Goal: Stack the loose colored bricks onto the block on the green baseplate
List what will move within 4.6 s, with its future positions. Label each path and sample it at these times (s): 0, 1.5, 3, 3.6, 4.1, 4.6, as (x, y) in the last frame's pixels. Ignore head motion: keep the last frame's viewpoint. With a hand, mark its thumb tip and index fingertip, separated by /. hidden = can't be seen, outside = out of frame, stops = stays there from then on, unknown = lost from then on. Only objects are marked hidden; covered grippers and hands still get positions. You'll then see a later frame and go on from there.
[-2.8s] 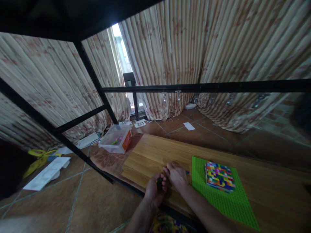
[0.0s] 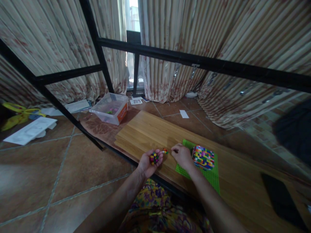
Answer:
handful of small colored bricks: (154, 159) (154, 156) (157, 160) (171, 156) (180, 151) (181, 159)
left hand: (155, 151)/(159, 151) (155, 149)/(157, 150) (161, 153)/(160, 155) (176, 148)/(174, 152) (184, 144)/(182, 149) (185, 151)/(185, 154)
right hand: (173, 151)/(170, 152) (157, 154)/(155, 151) (175, 199)/(167, 196) (214, 189)/(211, 184) unknown

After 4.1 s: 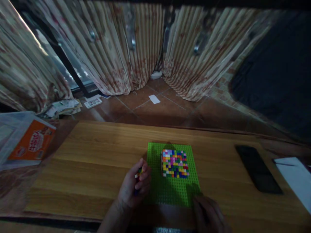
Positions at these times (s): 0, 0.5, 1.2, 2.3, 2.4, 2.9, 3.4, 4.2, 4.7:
handful of small colored bricks: (138, 177) (142, 189) (144, 169) (150, 171) (149, 170) (151, 172) (152, 172) (151, 174) (158, 181)
left hand: (144, 161)/(142, 171) (147, 171)/(146, 181) (146, 155)/(147, 160) (152, 157)/(154, 162) (152, 157)/(154, 162) (154, 157)/(156, 163) (154, 157)/(156, 163) (148, 158)/(153, 163) (159, 163)/(163, 172)

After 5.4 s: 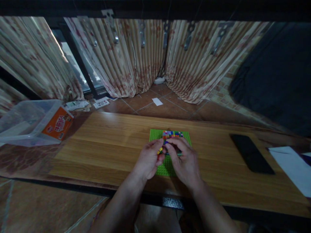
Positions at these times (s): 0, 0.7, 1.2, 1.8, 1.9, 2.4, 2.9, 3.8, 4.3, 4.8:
handful of small colored bricks: (160, 151) (153, 147) (153, 148) (155, 148) (156, 148) (160, 152) (160, 152) (155, 149) (156, 150) (159, 154)
small dark blue brick: (165, 142) (183, 146) (179, 150) (178, 150) hidden hidden hidden hidden hidden hidden
small green brick: hidden hidden hidden hidden hidden (166, 145) (185, 143) (181, 149) hidden hidden
left hand: (166, 140)/(164, 146) (157, 138)/(158, 142) (157, 137)/(158, 142) (160, 138)/(160, 144) (160, 138)/(161, 144) (167, 142)/(166, 148) (166, 142)/(169, 147) (160, 140)/(163, 144) (159, 140)/(164, 144) (163, 137)/(166, 146)
right hand: (168, 146)/(165, 143) (185, 147)/(184, 146) (181, 151)/(180, 150) (180, 151)/(183, 151) (180, 152)/(183, 152) (176, 150)/(172, 143) (185, 146)/(184, 144) (181, 149)/(185, 148) (183, 148)/(186, 148) (163, 152)/(162, 148)

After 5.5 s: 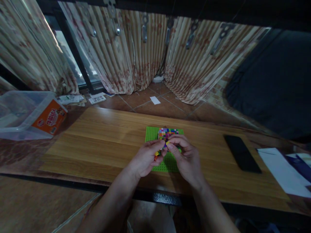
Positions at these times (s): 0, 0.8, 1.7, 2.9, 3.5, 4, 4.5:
handful of small colored bricks: (158, 154) (151, 147) (153, 149) (155, 154) (145, 144) (144, 144) (147, 144)
small yellow brick: (168, 143) (183, 146) (179, 147) hidden hidden hidden hidden
small blue brick: hidden hidden hidden (164, 147) (169, 129) (167, 129) (172, 130)
left hand: (167, 142)/(166, 149) (157, 136)/(158, 143) (161, 139)/(159, 145) (165, 139)/(163, 148) (152, 132)/(152, 140) (150, 131)/(151, 139) (154, 131)/(155, 139)
right hand: (169, 144)/(167, 145) (184, 148)/(183, 147) (181, 148)/(181, 150) (165, 147)/(163, 147) (169, 128)/(168, 128) (166, 129)/(166, 131) (172, 129)/(170, 129)

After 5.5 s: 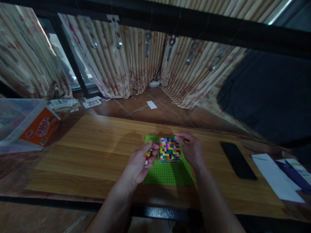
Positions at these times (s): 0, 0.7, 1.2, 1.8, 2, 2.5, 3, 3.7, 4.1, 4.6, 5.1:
small purple brick: hidden hidden hidden (149, 150) (151, 152) (154, 145) (156, 145) (174, 139) (173, 139) (173, 139) hidden
right hand: (177, 137)/(175, 136) (172, 138)/(169, 140) (172, 139)/(169, 138) (154, 151)/(148, 149) (154, 151)/(149, 152) (158, 145)/(153, 144) (158, 146)/(154, 145) (175, 139)/(173, 139) (174, 138)/(171, 139) (174, 139)/(171, 138) (159, 148)/(155, 145)

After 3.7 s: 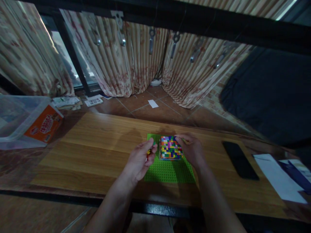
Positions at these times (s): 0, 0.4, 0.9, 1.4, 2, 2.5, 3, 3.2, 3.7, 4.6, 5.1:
small green brick: hidden hidden (157, 145) (157, 144) (172, 136) (169, 139) hidden hidden hidden hidden hidden
right hand: (177, 138)/(174, 138) (176, 137)/(172, 138) (176, 138)/(172, 137) (161, 146)/(157, 143) (173, 137)/(171, 137) (170, 137)/(167, 137) (171, 136)/(168, 137) (171, 137)/(168, 136) (171, 137)/(168, 137) (167, 136)/(166, 138) (167, 135)/(166, 137)

